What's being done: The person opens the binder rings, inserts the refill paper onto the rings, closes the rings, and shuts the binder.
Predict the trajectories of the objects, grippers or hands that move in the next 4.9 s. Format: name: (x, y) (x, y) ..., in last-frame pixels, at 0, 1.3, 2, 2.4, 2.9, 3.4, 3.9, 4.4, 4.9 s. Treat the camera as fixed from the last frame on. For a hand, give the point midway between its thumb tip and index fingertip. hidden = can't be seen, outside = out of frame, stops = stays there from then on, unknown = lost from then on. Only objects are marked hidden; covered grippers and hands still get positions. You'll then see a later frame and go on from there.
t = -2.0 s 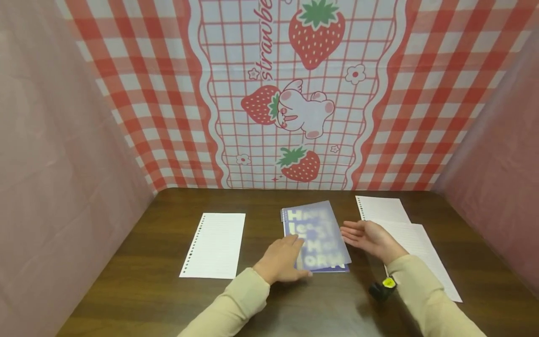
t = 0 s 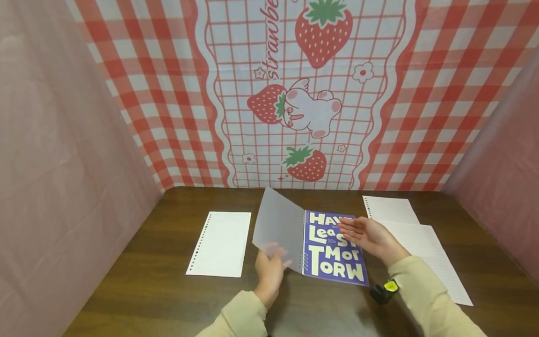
left hand: (285, 247) (266, 251) (315, 265) (313, 267) (308, 260) (309, 261) (314, 238) (320, 212) (284, 213)
right hand: (350, 219) (363, 219) (363, 221) (361, 222) (361, 221) (360, 220) (351, 210) (331, 208) (344, 211)

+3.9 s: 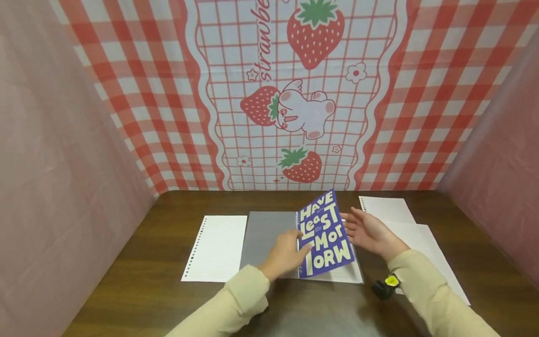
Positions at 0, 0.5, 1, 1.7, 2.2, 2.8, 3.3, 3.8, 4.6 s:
left hand: (311, 240) (316, 214) (279, 216) (251, 233) (270, 231) (292, 246) (298, 253) stops
right hand: (347, 211) (327, 210) (340, 212) (352, 220) (335, 228) (313, 246) (305, 253) stops

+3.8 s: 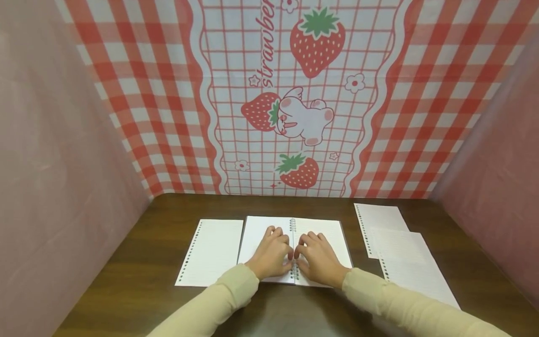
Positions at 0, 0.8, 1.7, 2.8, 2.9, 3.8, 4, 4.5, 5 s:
left hand: (296, 259) (297, 259) (295, 258) (297, 260) (297, 260) (296, 264) (298, 273) stops
right hand: (302, 258) (304, 261) (304, 260) (303, 260) (304, 261) (306, 266) (306, 273) stops

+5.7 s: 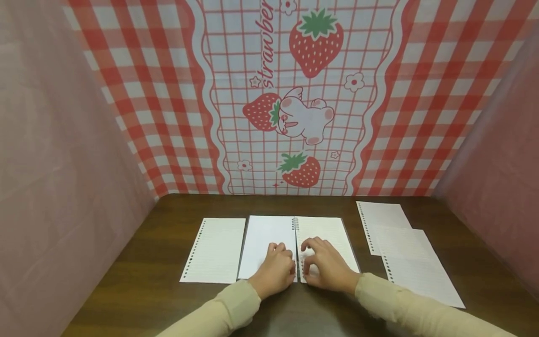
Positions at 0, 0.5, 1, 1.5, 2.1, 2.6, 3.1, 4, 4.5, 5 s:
left hand: (297, 273) (292, 266) (294, 230) stops
right hand: (311, 273) (315, 269) (306, 233) (304, 228) (304, 228) (304, 229) (304, 230) (301, 220) (302, 221) (306, 221)

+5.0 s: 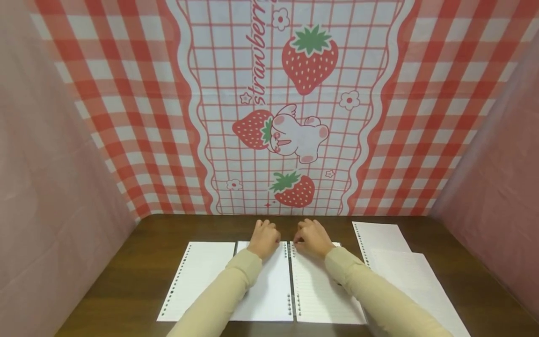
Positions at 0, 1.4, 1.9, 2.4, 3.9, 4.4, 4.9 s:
white hole-punched refill paper: (421, 294) (421, 294) (421, 294) (424, 295) (431, 297) (419, 289) (393, 279)
left hand: (284, 243) (270, 277) (282, 272) (347, 262) (405, 285) (395, 284) (369, 276)
right hand: (300, 242) (321, 278) (365, 272) (437, 280) (444, 284) (441, 283) (418, 277)

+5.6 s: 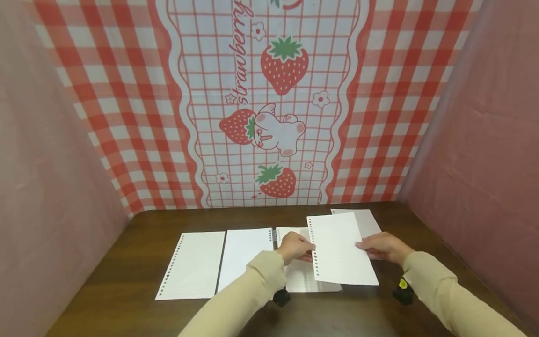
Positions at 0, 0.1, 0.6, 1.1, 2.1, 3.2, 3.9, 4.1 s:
white hole-punched refill paper: (339, 249) (336, 249) (321, 251) (309, 251) (304, 251) (305, 256) stops
left hand: (320, 247) (316, 248) (302, 250) (289, 251) (284, 254) (282, 257) (284, 250) (289, 244)
right hand: (361, 245) (359, 244) (343, 244) (331, 245) (326, 243) (327, 246) (339, 243) (350, 238)

